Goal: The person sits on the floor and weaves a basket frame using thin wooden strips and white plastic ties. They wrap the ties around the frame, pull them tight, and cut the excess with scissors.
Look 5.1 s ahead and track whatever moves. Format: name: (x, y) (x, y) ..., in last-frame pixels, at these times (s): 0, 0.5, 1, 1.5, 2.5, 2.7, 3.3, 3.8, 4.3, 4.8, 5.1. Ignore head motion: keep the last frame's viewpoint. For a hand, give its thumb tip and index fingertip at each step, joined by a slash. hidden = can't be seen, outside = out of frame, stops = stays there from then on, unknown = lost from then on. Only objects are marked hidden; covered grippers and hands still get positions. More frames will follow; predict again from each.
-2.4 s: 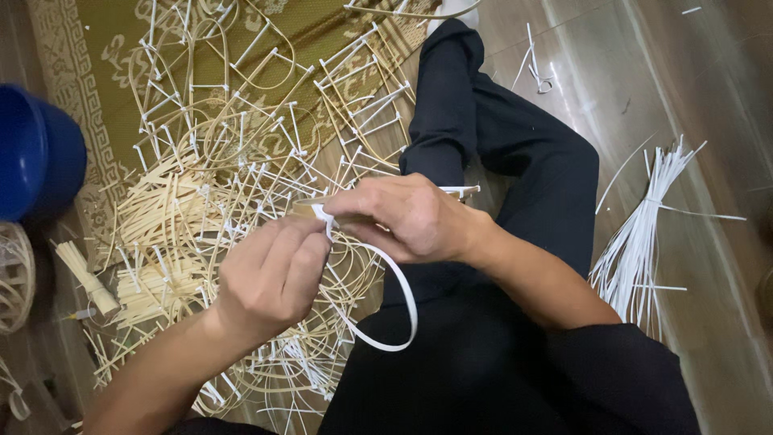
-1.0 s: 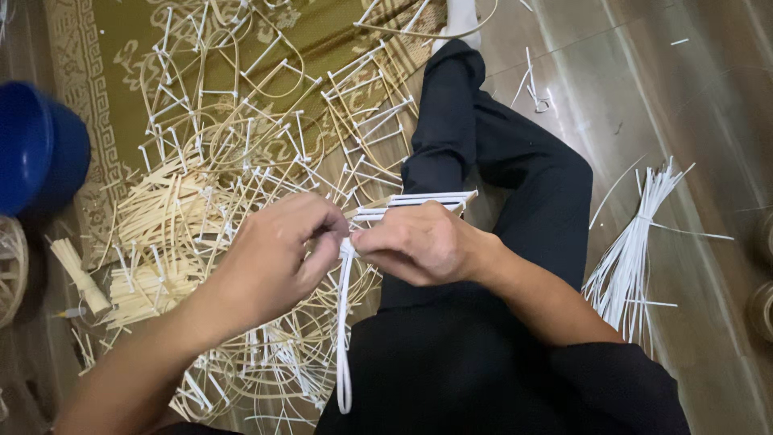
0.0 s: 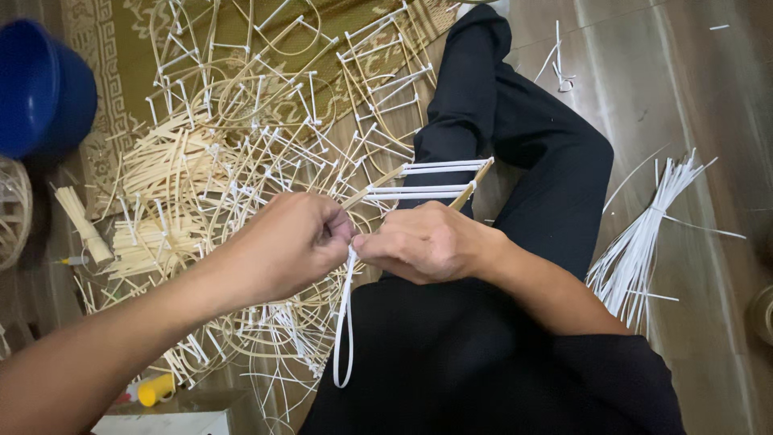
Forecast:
U-shaped bamboo frame with white rungs: (405, 193) (408, 194) (411, 195) (412, 195) (419, 189) (431, 190) (416, 199) (433, 195) (439, 229) (434, 211) (442, 185)
white plastic tie strip: (344, 320) (346, 321) (343, 322) (366, 327) (405, 310) (410, 311) (221, 18) (328, 148) (260, 322) (276, 317) (348, 282)
left hand: (347, 243)/(332, 252) (341, 242)/(339, 240) (343, 251)/(337, 251) (338, 247)/(338, 247) (366, 205)/(378, 199) (390, 209)/(399, 213) (321, 73)/(340, 77) (407, 180)/(409, 184) (422, 251)/(411, 240) (420, 223)/(407, 210) (409, 167)/(405, 160)
right hand: (368, 254)/(363, 246) (370, 255)/(368, 245) (367, 263)/(364, 251) (369, 262)/(369, 248) (409, 237)/(427, 218) (419, 238)/(437, 222) (431, 225)/(446, 228) (438, 221)/(441, 225) (470, 216)/(503, 170) (451, 179)/(433, 157) (491, 142)/(481, 117)

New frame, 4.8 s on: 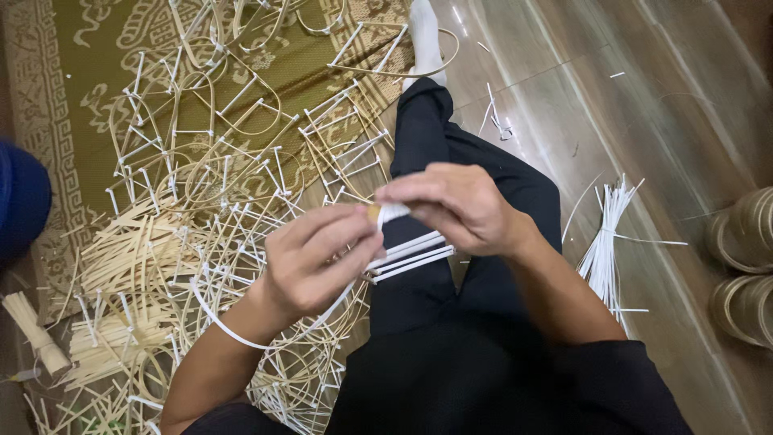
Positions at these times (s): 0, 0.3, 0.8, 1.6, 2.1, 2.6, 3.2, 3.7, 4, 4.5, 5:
U-shaped bamboo frame with white rungs: (399, 236) (402, 214) (421, 205) (414, 213) (418, 215) (246, 185) (302, 309) (340, 348) (340, 364) (352, 367) (343, 363)
white plastic tie strip: (268, 347) (332, 311) (353, 303) (446, 276) (425, 276) (164, 177) (420, 317) (417, 334) (419, 339) (422, 353) (395, 350)
left hand: (389, 247)/(376, 236) (374, 205)/(369, 198) (386, 240)/(388, 233) (364, 204)/(368, 215) (391, 207)/(387, 185) (150, 166)/(169, 173) (422, 268)/(426, 254) (428, 275)/(435, 286) (431, 277)/(434, 288) (434, 291)/(439, 304) (429, 286)/(418, 273)
right hand: (409, 210)/(392, 192) (435, 176)/(423, 157) (391, 199)/(382, 205) (390, 219)/(377, 234) (376, 223)/(367, 232) (550, 221)/(534, 208) (430, 262)/(418, 254) (433, 275)/(414, 255) (437, 288)/(424, 275) (437, 283)/(421, 259) (439, 283)/(420, 259)

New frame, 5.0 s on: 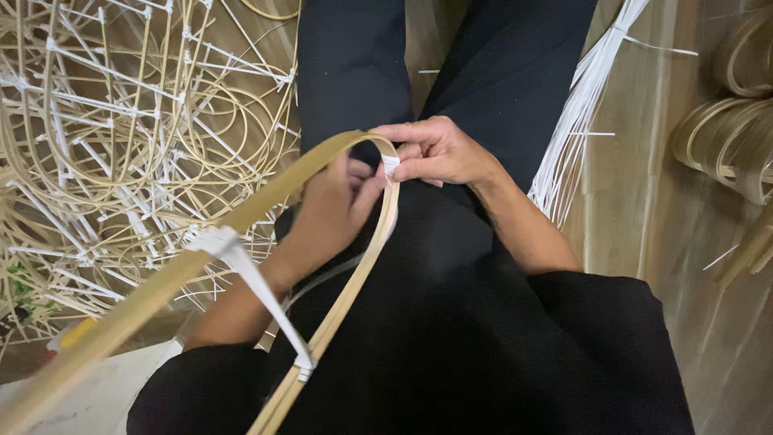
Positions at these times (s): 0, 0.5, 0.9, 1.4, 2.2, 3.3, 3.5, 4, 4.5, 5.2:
U-shaped bamboo frame with white rungs: (263, 294) (237, 287) (265, 289) (260, 291) (259, 297) (256, 302) (255, 302) (257, 297) (254, 294) (252, 281)
white plastic tie strip: (332, 269) (354, 259) (315, 219) (409, 212) (414, 202) (404, 201) (403, 200) (404, 199) (406, 198) (409, 185)
left hand: (382, 179)/(367, 154) (382, 219)/(387, 212) (245, 247)/(253, 228) (397, 220)/(395, 215) (395, 218)/(406, 201) (403, 204)/(395, 204) (402, 203)/(395, 204) (407, 202)/(397, 214) (406, 204)/(398, 203) (416, 198)/(408, 199)
right hand: (397, 171)/(372, 130) (400, 168)/(375, 121) (416, 167)/(395, 119) (414, 182)/(392, 133) (415, 186)/(393, 138) (415, 190)/(394, 145) (414, 192)/(393, 147) (415, 193)/(393, 148) (416, 193)/(397, 146) (418, 191)/(400, 140)

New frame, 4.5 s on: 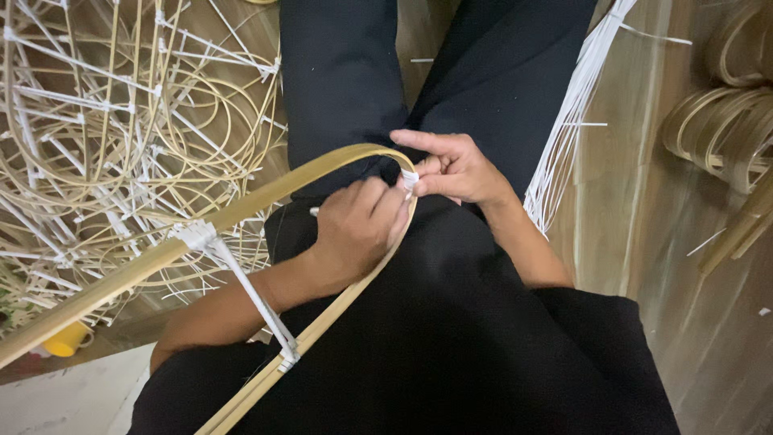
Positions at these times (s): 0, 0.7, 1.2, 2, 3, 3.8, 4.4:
U-shaped bamboo frame with white rungs: (250, 290) (247, 277) (249, 281) (254, 284) (255, 296) (258, 281) (266, 251)
white plastic tie strip: (407, 193) (411, 180) (410, 173) (313, 120) (328, 243) (322, 163) (312, 156)
left hand: (407, 199)/(399, 199) (418, 193)/(409, 195) (406, 180)/(402, 160) (398, 148)/(395, 129) (411, 178)/(411, 175) (402, 145)/(404, 125) (393, 103)/(383, 89)
right hand: (417, 186)/(397, 136) (419, 184)/(401, 130) (418, 180)/(401, 124) (419, 179)/(407, 114) (417, 188)/(413, 115) (423, 178)/(419, 105) (389, 143)/(377, 88)

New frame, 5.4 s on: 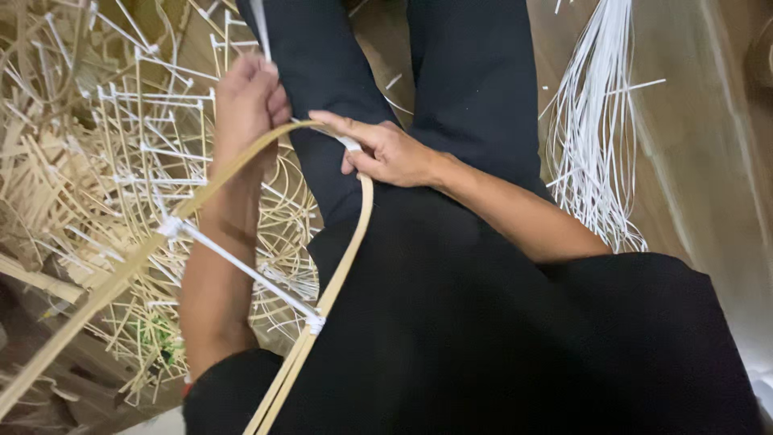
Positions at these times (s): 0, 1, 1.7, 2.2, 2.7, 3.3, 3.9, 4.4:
U-shaped bamboo frame with white rungs: (245, 269) (152, 252) (292, 128) (309, 110) (307, 103) (303, 105) (299, 104) (296, 104)
white plastic tie strip: (265, 48) hidden (366, 229) (412, 191) (402, 188) (385, 152) (384, 158) (376, 155)
black scissors: hidden hidden hidden hidden (625, 80) (480, 180) (457, 154) (527, 153)
left hand: (272, 63)/(269, 69) (172, 106)/(195, 98) (369, 192)/(368, 180) (442, 148)/(438, 137) (437, 139)/(432, 133) (427, 126)/(421, 123) (428, 127)/(423, 124) (433, 133)/(428, 134)
right hand: (350, 156)/(313, 111) (558, 61)/(552, 71) (494, 120)/(500, 122) (504, 107)/(516, 105) (599, 110)/(610, 98) (472, 218)/(468, 204) (448, 185)/(453, 189) (496, 155)/(501, 155)

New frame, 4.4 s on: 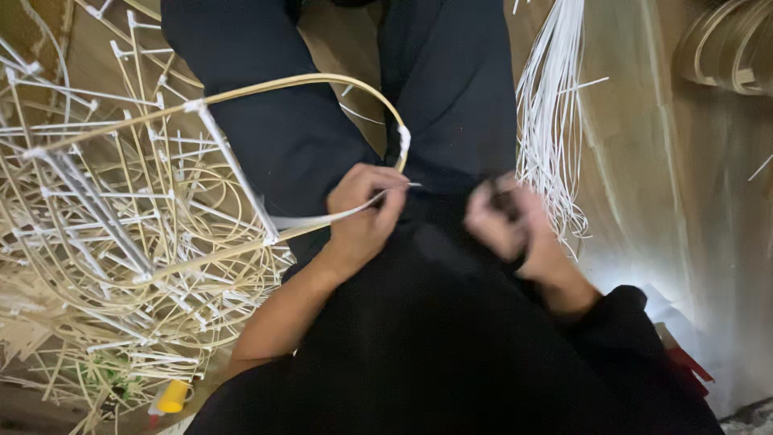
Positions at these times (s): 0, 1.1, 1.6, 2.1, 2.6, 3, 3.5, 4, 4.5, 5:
U-shaped bamboo frame with white rungs: (232, 172) (265, 226) (267, 226) (267, 211) (176, 267) (194, 264) (166, 233) (172, 237) (190, 307) outside
white plastic tie strip: (338, 215) (341, 251) (464, 197) (423, 234) (319, 422) outside (288, 338) (303, 375) (278, 347) (365, 132)
left hand: (402, 185)/(397, 187) (389, 223)/(385, 224) (373, 225)/(375, 226) (409, 242)/(398, 222) (182, 419)/(204, 383) (195, 408)/(225, 368) (178, 369)/(220, 333) (177, 388)/(215, 338) outside/(233, 383) outside
right hand: (472, 207)/(477, 201) (414, 246)/(403, 224) (537, 186)/(545, 154) (430, 235)/(428, 225) outside/(334, 414) outside (216, 378)/(186, 307) (195, 389)/(139, 311) (192, 295)/(154, 254) (330, 167)/(332, 110)

